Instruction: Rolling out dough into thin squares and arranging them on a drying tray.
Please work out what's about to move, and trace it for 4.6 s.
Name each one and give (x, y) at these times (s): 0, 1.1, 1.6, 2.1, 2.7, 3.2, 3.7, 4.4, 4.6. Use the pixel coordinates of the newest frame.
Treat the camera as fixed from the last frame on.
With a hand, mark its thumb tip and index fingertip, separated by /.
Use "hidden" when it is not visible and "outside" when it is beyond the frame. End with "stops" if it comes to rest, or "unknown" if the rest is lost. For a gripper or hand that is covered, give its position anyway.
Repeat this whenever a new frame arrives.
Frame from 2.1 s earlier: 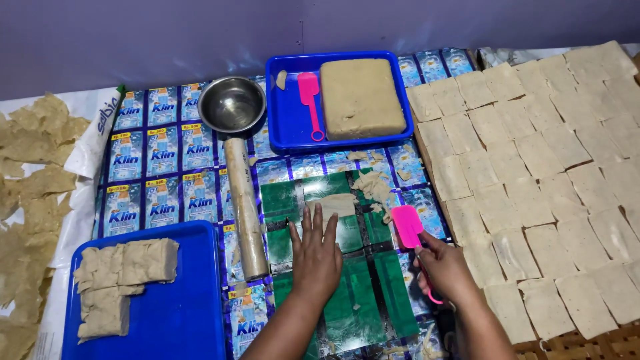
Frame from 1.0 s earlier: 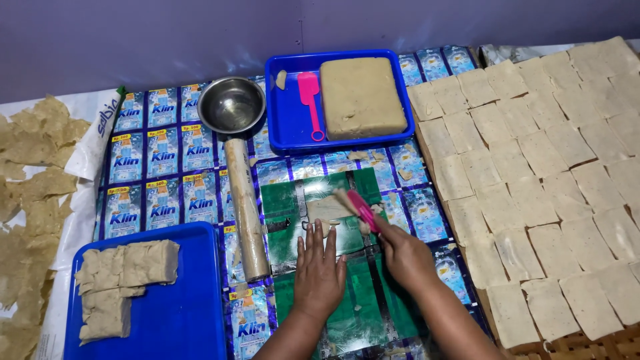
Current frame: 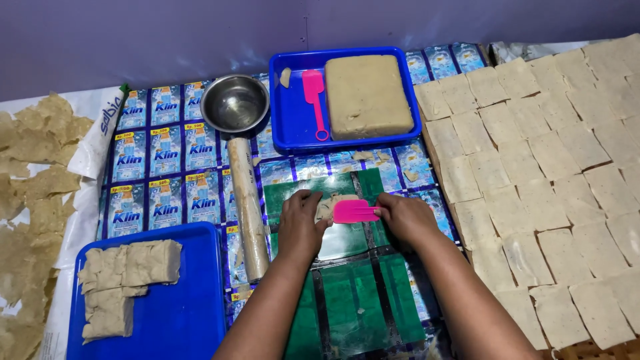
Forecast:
pink plastic spatula: (366, 211) (376, 186) (367, 211) (376, 220) (411, 203) (426, 213) stops
wrapped rolling pin: (248, 208) (248, 208) (248, 208) (248, 208) (270, 219) (328, 207) (330, 213) (331, 223) (332, 234)
piece of dough: (331, 208) (338, 209) (330, 213) (339, 217) (334, 231) stops
left hand: (329, 225)/(320, 195) (316, 209)/(318, 193) (322, 217)/(327, 192) (315, 244)/(333, 213) (246, 265)/(238, 233) (319, 211)/(311, 203) (302, 204)/(298, 207) (300, 212)/(294, 192) (301, 226)/(292, 204)
right hand: (382, 213)/(382, 212) (386, 187)/(387, 187) (384, 209)/(373, 206) (388, 228)/(380, 216) (400, 194)/(396, 175) (350, 183)/(360, 187) (353, 191)/(362, 195) (355, 200)/(356, 171) (356, 213)/(361, 184)

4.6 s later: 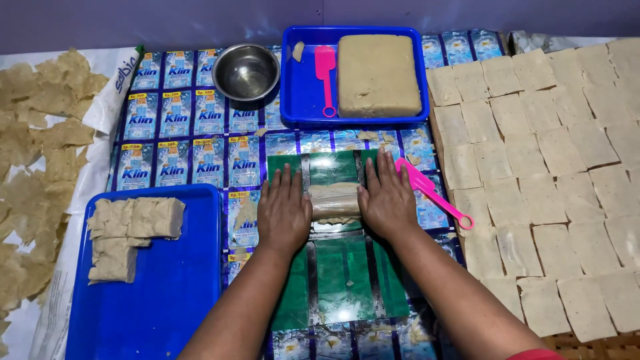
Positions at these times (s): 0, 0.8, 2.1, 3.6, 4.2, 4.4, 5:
pink plastic spatula: (433, 194) (433, 194) (433, 194) (433, 194) (433, 194) (433, 194) (419, 181)
wrapped rolling pin: (335, 205) (330, 190) (336, 235) (334, 217) (337, 200) (336, 219) (309, 206)
left hand: (305, 196)/(298, 174) (295, 166)/(291, 144) (304, 227)/(298, 202) (304, 202)/(297, 176) (307, 176)/(295, 152) (309, 217)/(301, 189) (298, 247)/(276, 226)
right hand: (360, 187)/(368, 160) (351, 159)/(355, 129) (362, 225)/(376, 192) (364, 205)/(379, 176) (359, 179)/(365, 150) (362, 222)/(372, 188) (432, 193)/(431, 171)

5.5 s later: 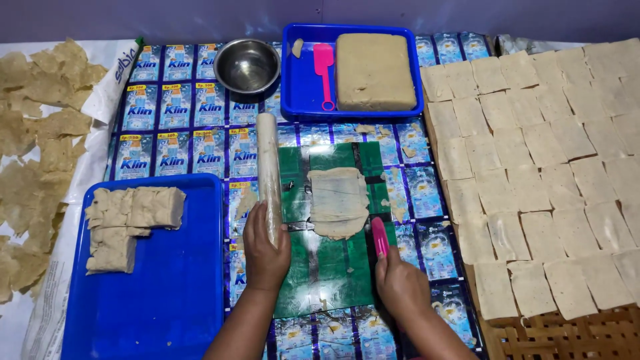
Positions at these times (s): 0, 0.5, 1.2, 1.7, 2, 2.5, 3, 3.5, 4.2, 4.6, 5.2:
pink plastic spatula: (382, 246) (370, 240) (365, 196) (406, 195) (398, 182) (374, 183) (337, 188) (334, 262) (321, 233) (320, 206) (412, 209)
right hand: (383, 260)/(391, 256) (369, 251)/(377, 252) (363, 207)/(369, 212) (411, 197)/(412, 198) (405, 184)/(406, 187) (379, 184)/(382, 184) (342, 192)/(345, 188) (334, 275)/(344, 270) (319, 246)/(328, 239) (319, 216)/(327, 213) (419, 214)/(416, 211)

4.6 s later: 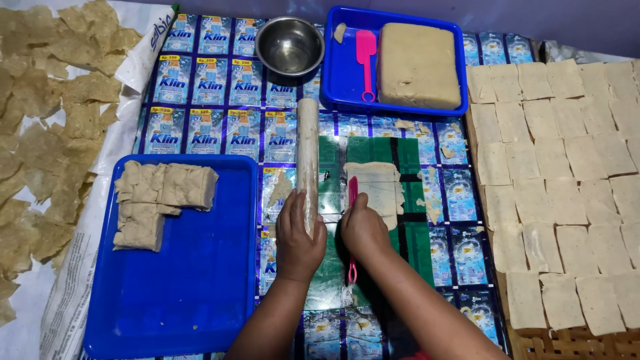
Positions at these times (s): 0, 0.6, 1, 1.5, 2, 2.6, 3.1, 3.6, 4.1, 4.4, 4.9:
pink plastic spatula: (353, 202) (446, 214) (425, 210) (408, 210) (374, 212) (402, 246) (384, 245) (340, 254) (413, 246) (419, 224) (422, 180)
dough trimmings: hidden hidden hidden hidden hidden (365, 225) (358, 225) (343, 231) (355, 251) stops
left hand: (319, 217)/(305, 193) (319, 220)/(306, 196) (318, 218)/(304, 193) (317, 218)/(303, 193) (315, 219)/(303, 194) (315, 221)/(302, 195) (314, 223)/(299, 197) (323, 227)/(305, 194) (349, 239)/(332, 236) (342, 233)/(334, 230) (348, 241)/(338, 220)
right hand: (350, 212)/(357, 209) (453, 219)/(450, 215) (434, 213)/(429, 211) (416, 214)/(414, 211) (379, 214)/(381, 217) (396, 249)/(400, 260) (384, 254)/(388, 261) (354, 268)/(342, 241) (421, 258)/(416, 234) (428, 233)/(417, 218) (426, 198)/(427, 184)

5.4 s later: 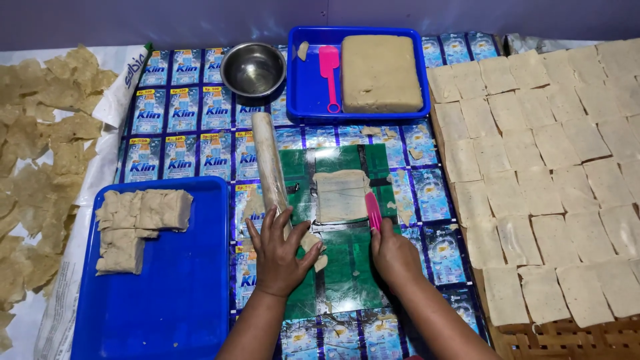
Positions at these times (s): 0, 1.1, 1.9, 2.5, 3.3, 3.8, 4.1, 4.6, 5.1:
pink plastic spatula: (376, 220) (380, 215) (388, 221) (380, 222) (337, 220) (383, 227) (382, 233) stops
piece of dough: (342, 201) (342, 201) (342, 201) (342, 201) (348, 203) (332, 203) (380, 232) (471, 286) (580, 340)
left hand: (320, 241)/(309, 224) (315, 238)/(309, 224) (312, 237)/(306, 224) (296, 240)/(301, 224) (294, 200)/(327, 201) (284, 186)/(322, 189) (329, 191)/(372, 212) (419, 240)/(437, 261) (505, 292)/(507, 292)
right hand: (375, 233)/(383, 233) (384, 232)/(390, 231) (385, 228)/(389, 238) (377, 227)/(372, 237) (351, 247)/(352, 216) (384, 249)/(390, 234) (416, 229)/(379, 231) (500, 283)/(459, 272) outside

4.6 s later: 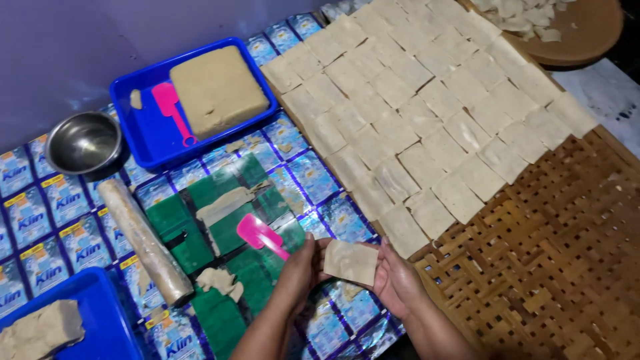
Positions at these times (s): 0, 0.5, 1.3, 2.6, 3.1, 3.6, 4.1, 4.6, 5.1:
piece of dough: (351, 262) (439, 265) (441, 262) (424, 247) stops
woven bamboo drying tray: (465, 175) (465, 175) (465, 175) (482, 177) (466, 167) (452, 161) (454, 155) (452, 156) (440, 155)
left hand: (308, 235)/(335, 244) (401, 241)/(405, 238) (415, 251)/(416, 230) (399, 278)/(388, 255) (387, 259)/(382, 235) (375, 252)/(363, 228) (383, 253)/(371, 229) (378, 251)/(364, 228) (334, 283)/(328, 258)
right hand: (387, 239)/(357, 245) (476, 269)/(465, 284) (473, 271)/(441, 259) unknown

